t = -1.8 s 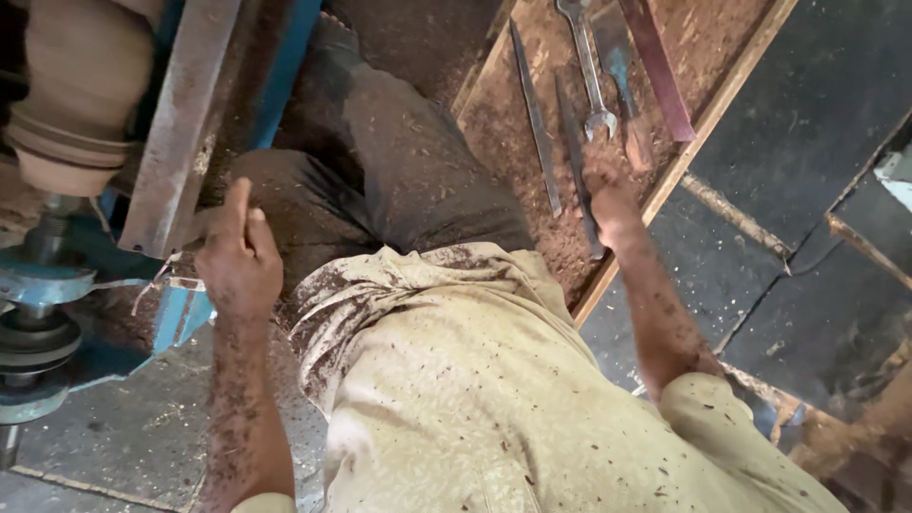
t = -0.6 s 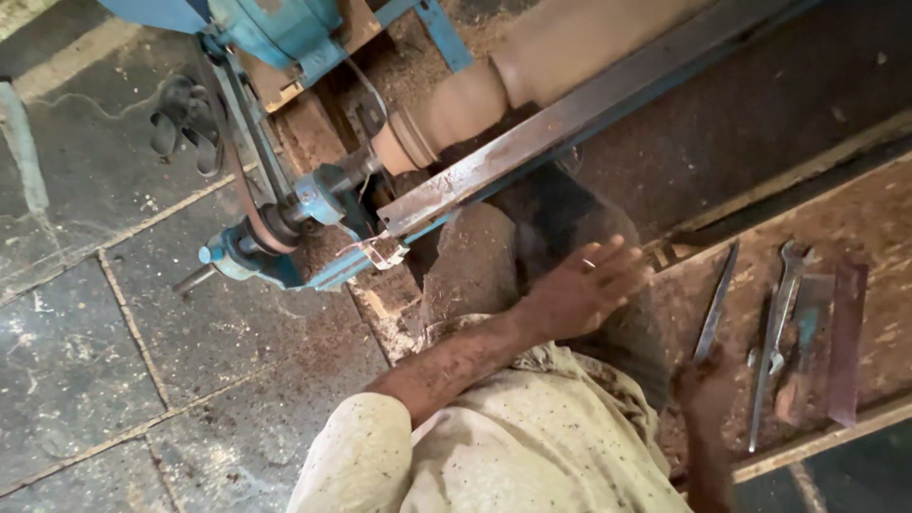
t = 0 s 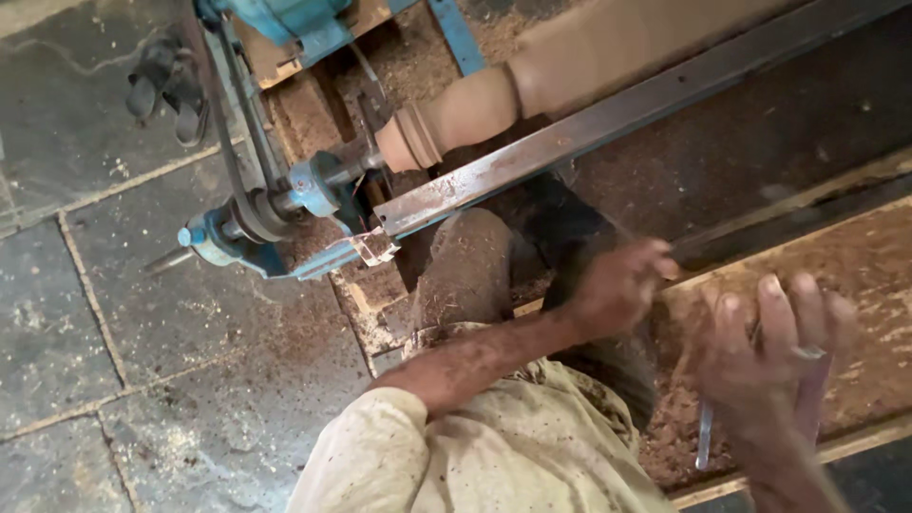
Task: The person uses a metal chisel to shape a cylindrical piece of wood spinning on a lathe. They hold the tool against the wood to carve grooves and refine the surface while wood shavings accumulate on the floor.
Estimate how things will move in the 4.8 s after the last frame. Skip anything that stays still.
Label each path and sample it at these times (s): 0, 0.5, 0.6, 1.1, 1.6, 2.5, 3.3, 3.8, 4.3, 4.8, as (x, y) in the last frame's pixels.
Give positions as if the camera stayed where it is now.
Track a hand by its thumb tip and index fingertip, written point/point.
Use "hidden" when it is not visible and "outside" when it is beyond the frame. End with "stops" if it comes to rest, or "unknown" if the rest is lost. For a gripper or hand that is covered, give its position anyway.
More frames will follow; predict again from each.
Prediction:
flat silver-grey metal chisel: (630, 277) (557, 225) (557, 218) (552, 202) (552, 201) (552, 194) (558, 190) (564, 186) (567, 181) (555, 191)
left hand: (667, 267)/(672, 269) (516, 215)/(541, 180) (518, 206)/(539, 174) (523, 195)/(535, 161) (518, 196)/(536, 157) (518, 191)/(535, 154) (518, 189)/(536, 150) (518, 188)/(538, 151) (517, 188)/(537, 151) (524, 187)/(531, 156)
right hand: (704, 310)/(733, 307) (577, 260)/(573, 247) (578, 251)/(575, 229) (569, 242)/(566, 215) (571, 237)/(570, 211) (571, 232)/(570, 205) (579, 227)/(575, 202) (587, 220)/(582, 195) (592, 213)/(584, 190) (575, 229)/(571, 203)

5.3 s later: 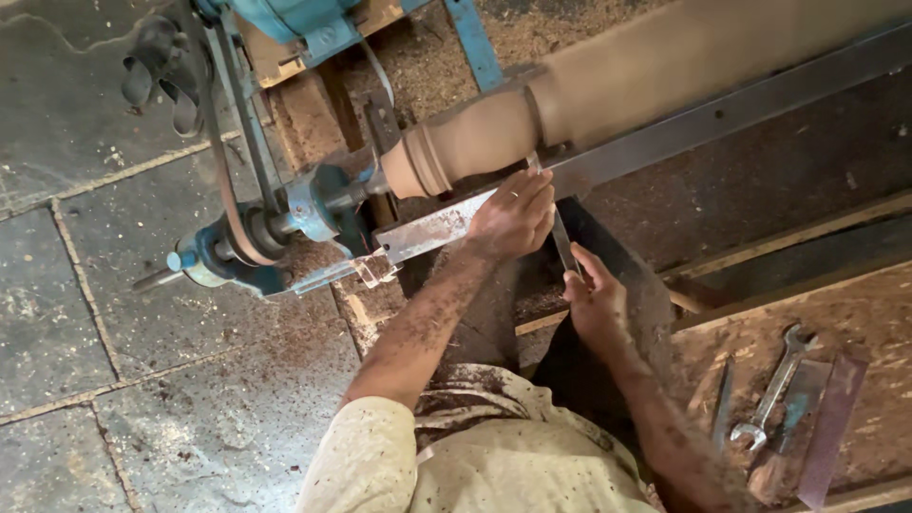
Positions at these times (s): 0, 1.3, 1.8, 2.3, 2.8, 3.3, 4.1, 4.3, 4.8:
flat silver-grey metal chisel: (560, 237) (691, 383) stops
dark pointed metal chisel: (721, 410) (724, 425) (661, 346) (569, 231) (568, 229) (584, 227) (585, 225) (586, 227) (570, 241)
left hand: (549, 209)/(549, 188) (510, 172)/(515, 125) (529, 222)/(546, 194) (564, 215)/(571, 177) (563, 211)/(568, 170) (550, 203)/(569, 168) (550, 198)/(571, 162) (549, 198)/(570, 162) (567, 204)/(565, 168)
right hand: (568, 274)/(573, 247) (692, 464)/(718, 452) (624, 353)/(614, 356) (541, 279)/(552, 250) (539, 270)/(552, 240) (577, 267)/(580, 237) (582, 259)/(585, 227) (582, 259)/(586, 225) (556, 267)/(566, 235)

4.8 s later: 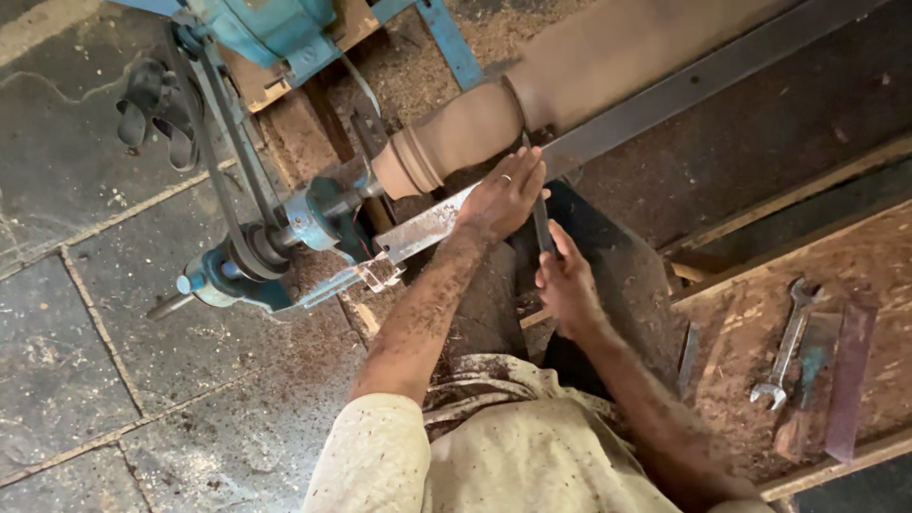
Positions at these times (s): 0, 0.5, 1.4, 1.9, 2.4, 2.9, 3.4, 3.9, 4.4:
dark pointed metal chisel: (542, 225) (534, 225) (578, 262) (659, 294) (541, 243) (546, 231) (542, 233) stops
left hand: (544, 195)/(538, 161) (546, 191)/(533, 157) (555, 291)/(573, 251) (638, 297)/(626, 290) (508, 222)/(537, 186) (520, 209)/(530, 174) (515, 210)/(526, 176) (513, 206)/(526, 172) (506, 212)/(511, 180)
right hand: (541, 256)/(548, 224) (531, 251)/(539, 221) (604, 298)/(607, 262) (631, 338)/(663, 318) (555, 283)/(551, 276) (562, 266)/(558, 238) (553, 265)/(550, 237) (544, 267)/(546, 240) (554, 268)/(550, 238)

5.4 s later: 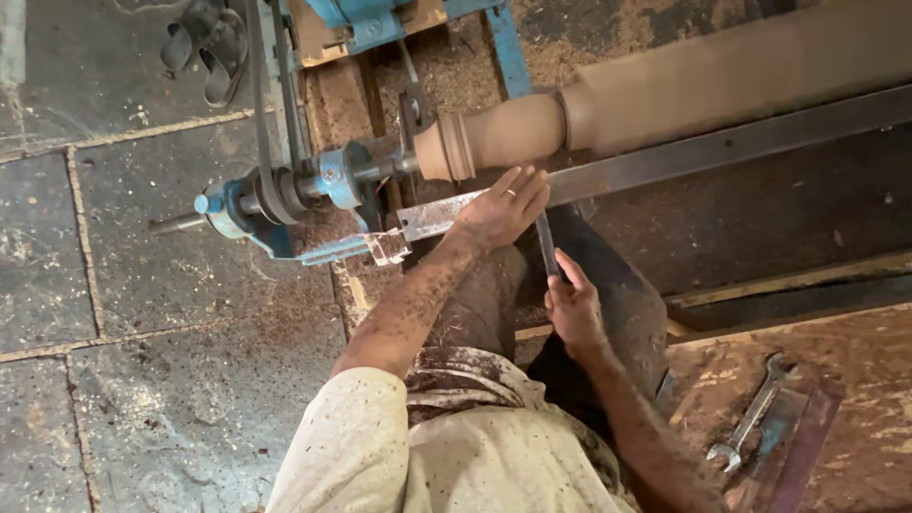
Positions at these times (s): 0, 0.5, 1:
right hand: (549, 279)/(553, 253) (560, 272)/(560, 243) (571, 263)/(566, 238)

